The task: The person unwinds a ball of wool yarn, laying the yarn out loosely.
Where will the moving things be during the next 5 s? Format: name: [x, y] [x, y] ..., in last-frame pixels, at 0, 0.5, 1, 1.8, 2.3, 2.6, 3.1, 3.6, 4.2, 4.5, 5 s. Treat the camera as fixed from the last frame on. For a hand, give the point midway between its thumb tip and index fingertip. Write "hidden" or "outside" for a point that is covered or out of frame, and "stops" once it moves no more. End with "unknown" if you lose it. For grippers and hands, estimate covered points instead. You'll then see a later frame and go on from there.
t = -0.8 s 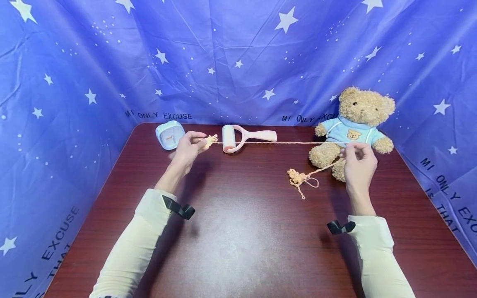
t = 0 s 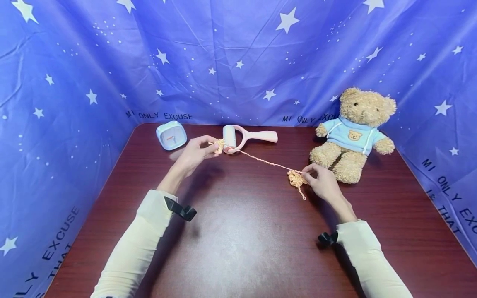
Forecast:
peach wool yarn: [267, 162] [264, 162] [257, 161] [242, 153] [249, 143] [254, 143] [263, 145] [271, 144] [276, 146] [276, 149] [263, 169]
right hand: [307, 173] [303, 171] [281, 156] [246, 156] [272, 142] [283, 140] [296, 142] [315, 141] [332, 145] [327, 153] [308, 170]

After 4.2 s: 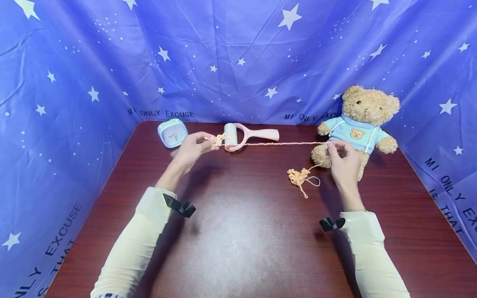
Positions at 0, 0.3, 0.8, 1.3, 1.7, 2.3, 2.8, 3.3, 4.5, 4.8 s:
peach wool yarn: [277, 144] [277, 148] [264, 168] [258, 164] [243, 156] [249, 140] [262, 139] [276, 139] [281, 147] [273, 159]
left hand: [217, 140] [215, 138] [220, 141] [225, 142] [228, 143] [228, 148] [229, 149] [225, 146] [218, 140] [220, 139]
right hand: [334, 144] [329, 151] [310, 169] [285, 158] [247, 157] [270, 139] [296, 132] [326, 131] [345, 146] [322, 163]

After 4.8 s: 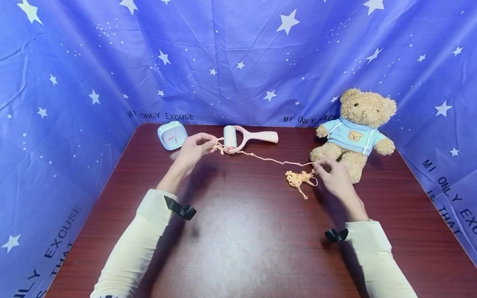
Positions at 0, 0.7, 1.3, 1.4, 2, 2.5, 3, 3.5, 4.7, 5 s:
peach wool yarn: [272, 161] [266, 164] [241, 157] [240, 158] [254, 143] [270, 140] [279, 138] [281, 141] [256, 165] [250, 166]
left hand: [219, 141] [224, 143] [227, 143] [227, 144] [225, 144] [221, 144] [215, 140] [213, 139] [228, 145] [228, 146]
right hand: [320, 164] [305, 162] [247, 159] [244, 161] [279, 142] [311, 138] [330, 139] [339, 143] [281, 159] [258, 166]

